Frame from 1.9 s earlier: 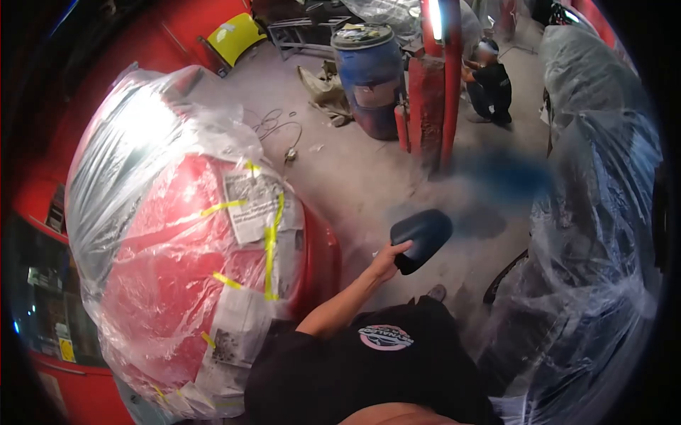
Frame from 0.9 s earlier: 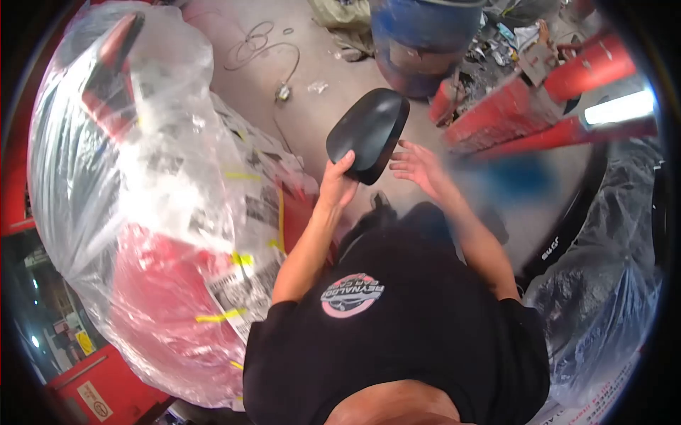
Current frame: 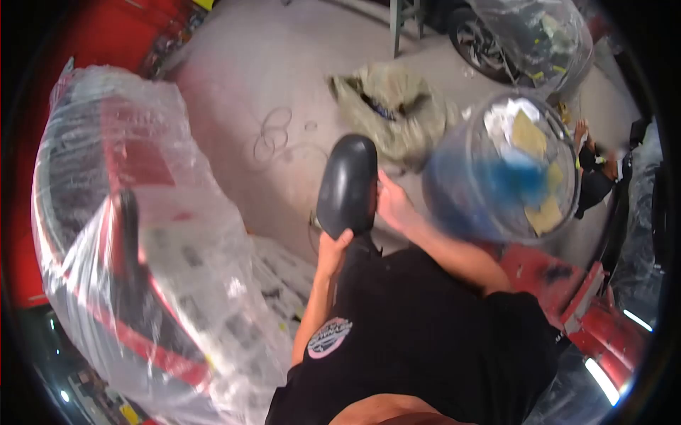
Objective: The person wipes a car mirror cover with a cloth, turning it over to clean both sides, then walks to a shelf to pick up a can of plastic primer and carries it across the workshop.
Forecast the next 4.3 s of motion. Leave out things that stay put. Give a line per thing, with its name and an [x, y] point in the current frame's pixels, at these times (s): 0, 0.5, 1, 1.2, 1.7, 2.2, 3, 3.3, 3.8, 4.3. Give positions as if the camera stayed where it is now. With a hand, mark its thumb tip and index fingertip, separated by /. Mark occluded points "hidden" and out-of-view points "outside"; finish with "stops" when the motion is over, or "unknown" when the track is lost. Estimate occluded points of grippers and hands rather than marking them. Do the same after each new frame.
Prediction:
black car mirror cover: [348, 186] [335, 68] [329, 38] [332, 28] [326, 1] outside outside outside outside outside
long metal frame bench: [402, 19] [402, 19] [402, 19] [402, 19] [402, 19] [402, 19] outside outside outside outside
left hand: [347, 232]/[342, 214] [252, 107]/[262, 111] [227, 90]/[231, 100] [223, 75]/[227, 84] [255, 4]/[257, 10] outside outside outside outside outside
right hand: [382, 173]/[359, 175] [363, 58]/[350, 60] [346, 28]/[343, 33] [348, 15]/[346, 21] outside outside outside outside outside outside

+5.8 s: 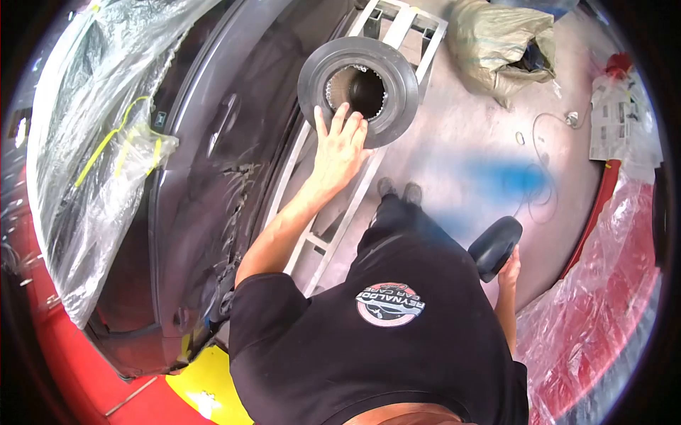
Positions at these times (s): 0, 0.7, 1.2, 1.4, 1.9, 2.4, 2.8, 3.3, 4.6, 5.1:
black car mirror cover: [495, 248] [491, 230] [479, 211] [466, 187] [441, 167] [476, 153] [506, 143] [544, 123] [541, 86] [539, 100]
long metal frame bench: [325, 212] [325, 212] [325, 212] [325, 212] [325, 212] [325, 212] [368, 120] [379, 95] [387, 105] [405, 147]
cylindrical air filter: [359, 92] [364, 80] [275, 211] [265, 268] [280, 292] [290, 293] stops
left hand: [369, 153]/[365, 122] [361, 138]/[360, 104] [292, 263]/[273, 240] [291, 305]/[270, 291] [312, 319]/[281, 314] [359, 206]/[344, 185] [407, 119]/[398, 109] [425, 64]/[409, 69] [458, 137]/[463, 150] [470, 165]/[467, 176]
right hand: [518, 246]/[506, 240] [516, 230]/[506, 223] [497, 197]/[485, 198] [481, 170]/[472, 174] [461, 147]/[450, 149] [507, 149]/[495, 147] [538, 148]/[522, 143] [568, 125]/[556, 121] [551, 72]/[543, 76] [541, 84]/[536, 93]

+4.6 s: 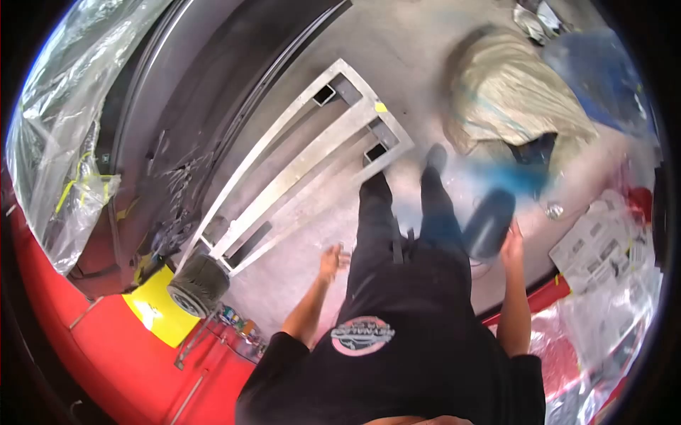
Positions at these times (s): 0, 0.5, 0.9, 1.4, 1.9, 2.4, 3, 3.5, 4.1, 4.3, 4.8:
black car mirror cover: [488, 224] [489, 230] [481, 214] [479, 209] [479, 224] [475, 212] [395, 148] [367, 143] [354, 149] [356, 153] [350, 158]
long metal frame bench: [287, 181] [310, 205] [311, 193] [315, 205] [312, 204] [317, 188] [271, 193] stops
left hand: [337, 242]/[343, 248] [363, 245]/[360, 249] [386, 221]/[380, 221] [391, 237]/[385, 225] [393, 232]/[385, 219] [385, 216]/[373, 214] [332, 208]/[335, 195] [316, 171]/[327, 159] [311, 175]/[323, 165] [315, 179]/[322, 168] [314, 185]/[316, 173]
right hand: [516, 221]/[505, 213] [504, 208]/[492, 212] [495, 192]/[491, 204] [492, 187]/[486, 195] [492, 202]/[481, 205] [487, 191]/[473, 191] [421, 131]/[401, 134] [367, 124]/[368, 123] [343, 141]/[356, 130] [344, 145]/[355, 132] [338, 151]/[351, 133]

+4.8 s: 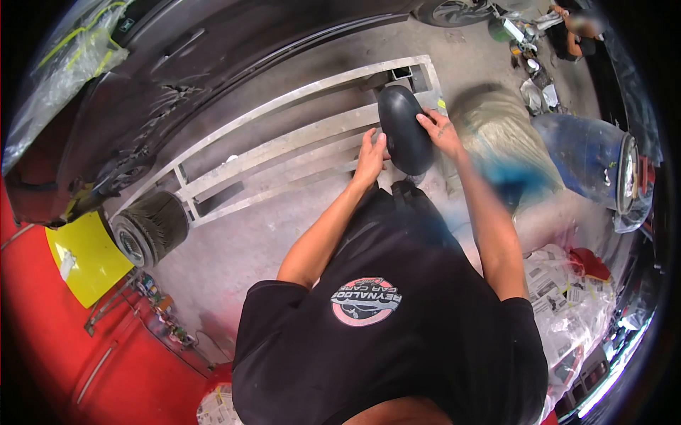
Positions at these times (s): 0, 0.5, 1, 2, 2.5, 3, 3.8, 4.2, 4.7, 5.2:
black car mirror cover: [404, 130] [420, 125] [425, 118] stops
left hand: [382, 135]/[374, 129] [398, 122]/[386, 112] [405, 104]/[395, 94] [355, 172]/[360, 176] [344, 214]/[341, 215] [448, 212]/[435, 205] [464, 223]/[454, 229] [484, 218]/[472, 208] [514, 271]/[504, 271] [556, 266]/[553, 252]
right hand: [420, 115]/[423, 109] [441, 121]/[441, 117] [448, 119]/[450, 115] [471, 160]/[470, 152] [461, 247]/[453, 252] [494, 233]/[487, 231] [471, 292]/[464, 289] [486, 300]/[479, 298] [501, 316]/[496, 312] [518, 292]/[514, 290]

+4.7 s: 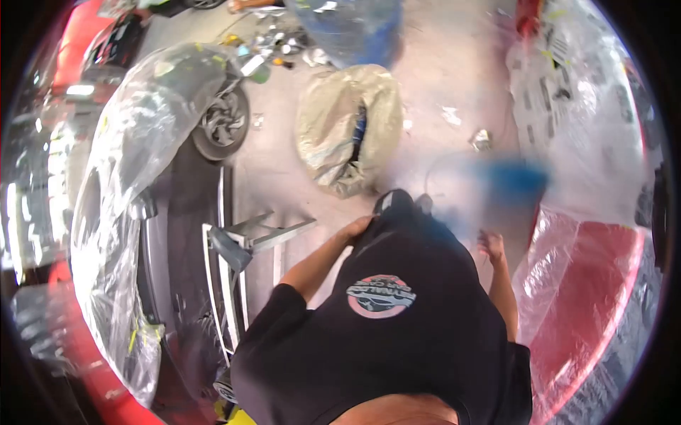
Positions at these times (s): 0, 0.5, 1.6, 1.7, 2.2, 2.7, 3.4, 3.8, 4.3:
left hand: [378, 215]/[383, 222] [424, 123]/[412, 118] outside outside outside outside unknown
right hand: [482, 229]/[479, 230] [483, 176]/[481, 180] [508, 1]/[506, 4] outside outside outside unknown

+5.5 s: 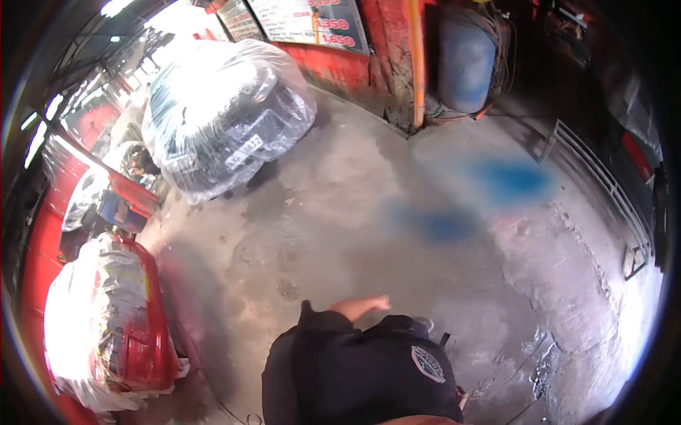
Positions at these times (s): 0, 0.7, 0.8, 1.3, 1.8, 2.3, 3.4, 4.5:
left hand: [387, 309]/[385, 310] [551, 276]/[545, 279] [550, 273]/[545, 275] [611, 232]/[609, 230] [649, 264]/[647, 265] unknown
right hand: [460, 385]/[459, 389] [600, 317]/[598, 319] [607, 307]/[605, 309] [628, 304]/[626, 307] unknown

